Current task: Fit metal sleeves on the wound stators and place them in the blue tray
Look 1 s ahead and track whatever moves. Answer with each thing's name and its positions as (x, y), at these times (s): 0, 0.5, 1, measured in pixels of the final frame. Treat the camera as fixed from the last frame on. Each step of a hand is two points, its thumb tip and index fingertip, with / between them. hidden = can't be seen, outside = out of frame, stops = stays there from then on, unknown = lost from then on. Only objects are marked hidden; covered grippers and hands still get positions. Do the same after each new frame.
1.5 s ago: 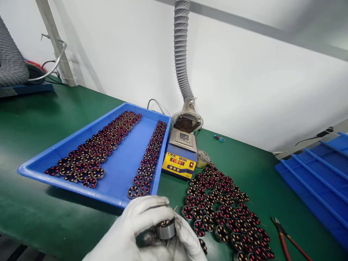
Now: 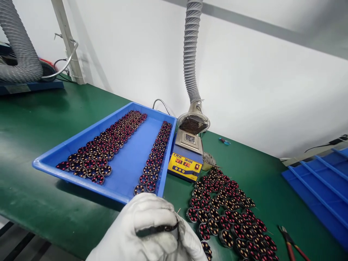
left hand: (174, 239)/(177, 221) (169, 231)/(172, 225) (168, 221)/(174, 229)
right hand: (178, 223)/(159, 205) (177, 222)/(156, 203) (176, 227)/(168, 207)

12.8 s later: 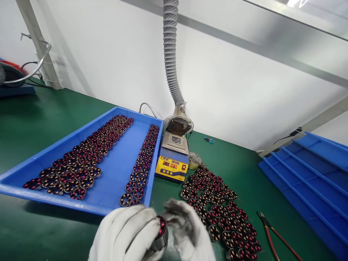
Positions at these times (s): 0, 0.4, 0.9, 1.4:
red-wound stator with metal sleeve: (160, 233) (164, 222) (162, 231) (162, 228)
left hand: (152, 239)/(154, 222) (160, 241)/(165, 222) (170, 251)/(173, 221) (159, 225)/(163, 229)
right hand: (167, 229)/(165, 207) (157, 218)/(153, 207) (170, 221)/(160, 213) (161, 221)/(155, 212)

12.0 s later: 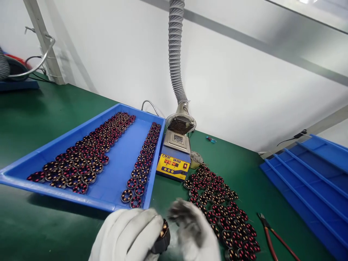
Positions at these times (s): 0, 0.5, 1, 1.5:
black stator with copper windings: (162, 236) (160, 230) (158, 230) (163, 226)
left hand: (151, 237)/(155, 220) (143, 209)/(152, 210) (151, 212)/(156, 218) (143, 212)/(145, 206)
right hand: (178, 222)/(182, 205) (166, 226)/(152, 208) (167, 229)/(154, 208) (171, 222)/(155, 209)

